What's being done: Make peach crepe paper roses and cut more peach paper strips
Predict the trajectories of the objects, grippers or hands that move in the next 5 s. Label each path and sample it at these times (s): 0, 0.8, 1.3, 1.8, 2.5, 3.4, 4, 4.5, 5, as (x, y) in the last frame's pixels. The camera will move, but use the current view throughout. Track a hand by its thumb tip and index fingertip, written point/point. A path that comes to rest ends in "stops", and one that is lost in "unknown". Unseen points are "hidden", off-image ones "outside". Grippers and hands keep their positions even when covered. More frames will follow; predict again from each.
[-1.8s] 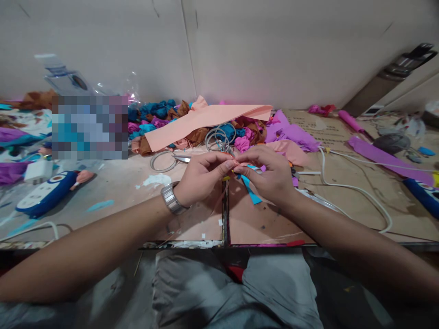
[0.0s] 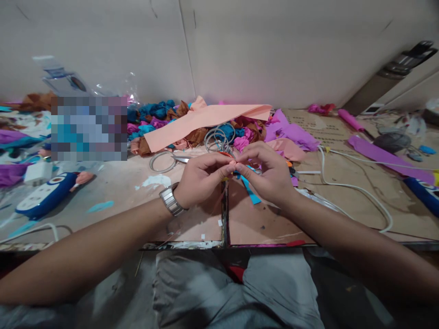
left hand: (239, 169)/(238, 166) (238, 169)/(240, 166) (234, 165)/(237, 164) (232, 160)/(235, 164) (234, 165)/(240, 171) stops

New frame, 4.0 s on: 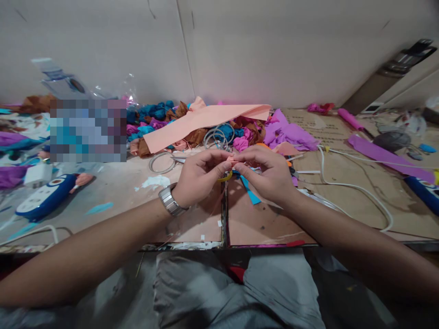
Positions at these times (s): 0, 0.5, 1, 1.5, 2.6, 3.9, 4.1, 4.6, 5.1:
left hand: (236, 165)/(235, 159) (235, 163)/(234, 159) (234, 165)/(240, 161) (236, 163)/(237, 160) (234, 162)/(237, 164) (235, 170)/(245, 172) (235, 169)/(237, 148) (241, 169)/(238, 164) (234, 162)/(232, 152)
right hand: (235, 166)/(232, 163) (235, 166)/(236, 166) (234, 167)/(238, 166) (237, 165)/(237, 165) (234, 167)/(233, 164) (232, 170)/(234, 167) (234, 167)/(237, 163) (231, 173)/(240, 168) (235, 166)/(237, 167)

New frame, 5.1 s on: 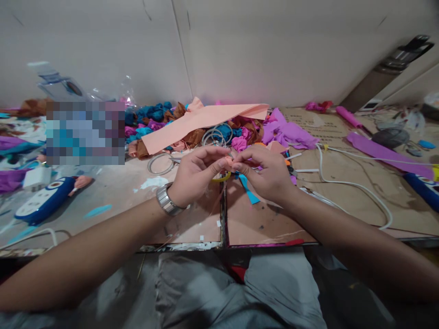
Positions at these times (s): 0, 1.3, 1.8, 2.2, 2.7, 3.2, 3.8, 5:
left hand: (231, 162)/(229, 152) (236, 168)/(235, 161) (231, 162)/(230, 153) (230, 161)/(228, 154) (232, 164)/(234, 158) (235, 168)/(237, 159) (230, 163)/(232, 154) (229, 162)/(231, 157)

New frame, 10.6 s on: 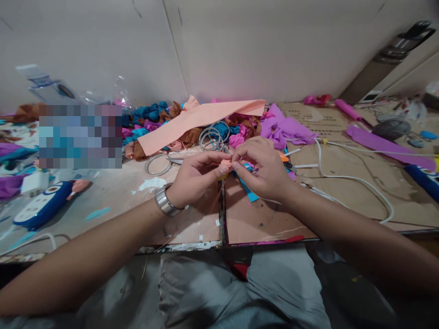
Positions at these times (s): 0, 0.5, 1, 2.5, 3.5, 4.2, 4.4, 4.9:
left hand: (234, 169)/(233, 160) (230, 167)/(231, 157) (229, 167)/(230, 155) (225, 163)/(229, 155) (222, 160)/(228, 152) (223, 161)/(222, 155) (227, 168)/(226, 156) (228, 165)/(228, 151)

